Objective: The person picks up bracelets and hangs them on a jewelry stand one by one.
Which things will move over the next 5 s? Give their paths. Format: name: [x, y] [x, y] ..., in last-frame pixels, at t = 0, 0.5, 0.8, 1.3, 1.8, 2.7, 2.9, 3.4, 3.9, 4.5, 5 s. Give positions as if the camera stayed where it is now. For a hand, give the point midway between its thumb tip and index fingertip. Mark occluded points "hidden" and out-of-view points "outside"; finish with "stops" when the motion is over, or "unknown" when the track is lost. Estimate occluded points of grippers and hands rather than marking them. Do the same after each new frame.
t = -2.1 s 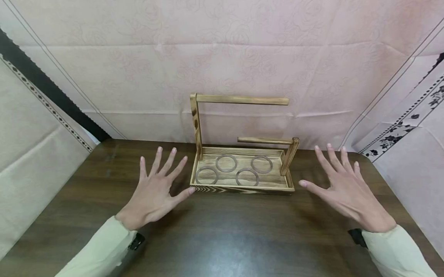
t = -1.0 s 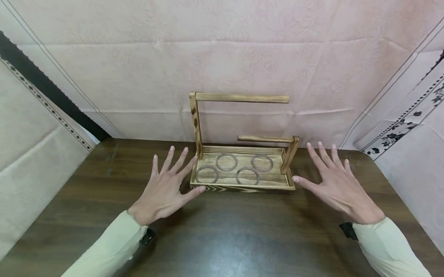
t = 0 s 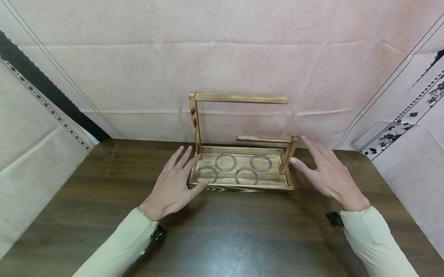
left hand: [203, 167] [205, 164] [205, 160] [209, 156] [214, 156] [223, 160] [225, 160] [229, 160] [234, 161] [240, 161] [248, 161]
right hand: [297, 148] [295, 138] [292, 137] [288, 138] [288, 139] [287, 141] stops

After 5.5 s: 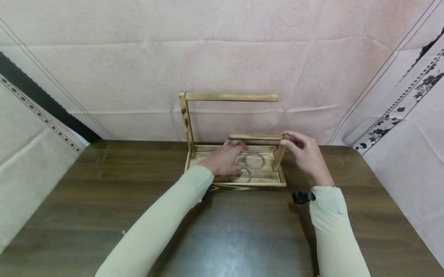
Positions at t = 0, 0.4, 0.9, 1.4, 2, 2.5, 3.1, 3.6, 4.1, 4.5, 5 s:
left hand: [245, 158] [249, 161] [254, 162] [258, 164] [259, 165] [261, 170] [261, 169] [260, 165] stops

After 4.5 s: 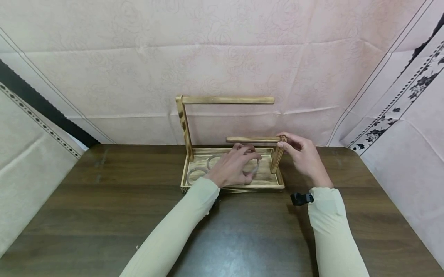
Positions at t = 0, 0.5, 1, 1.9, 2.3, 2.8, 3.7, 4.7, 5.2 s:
translucent mauve bangle bracelet: [248, 165] [248, 165] [245, 167] [241, 168] [237, 167] [231, 161] [225, 156] [227, 149] [231, 149]
left hand: [256, 166] [255, 168] [252, 171] [248, 174] [242, 171] [236, 167] [229, 160] [232, 153] [235, 152]

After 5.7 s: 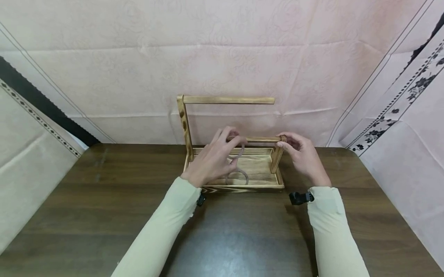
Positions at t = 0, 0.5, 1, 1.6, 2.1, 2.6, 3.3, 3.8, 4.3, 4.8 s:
translucent mauve bangle bracelet: [236, 148] [239, 148] [243, 148] [246, 148] [251, 149] [254, 149] [257, 149] [260, 148] [264, 148] [266, 148]
left hand: [240, 151] [243, 151] [246, 151] [250, 151] [255, 152] [257, 152] [262, 152] [266, 150] [268, 148] [270, 148]

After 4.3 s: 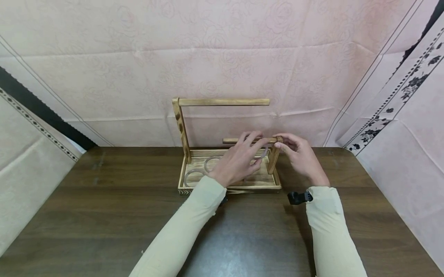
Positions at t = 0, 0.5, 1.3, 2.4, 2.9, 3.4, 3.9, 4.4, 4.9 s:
left hand: [265, 149] [266, 149] [269, 149] [265, 150] [261, 157] [258, 164] [251, 168] [245, 171] [241, 175]

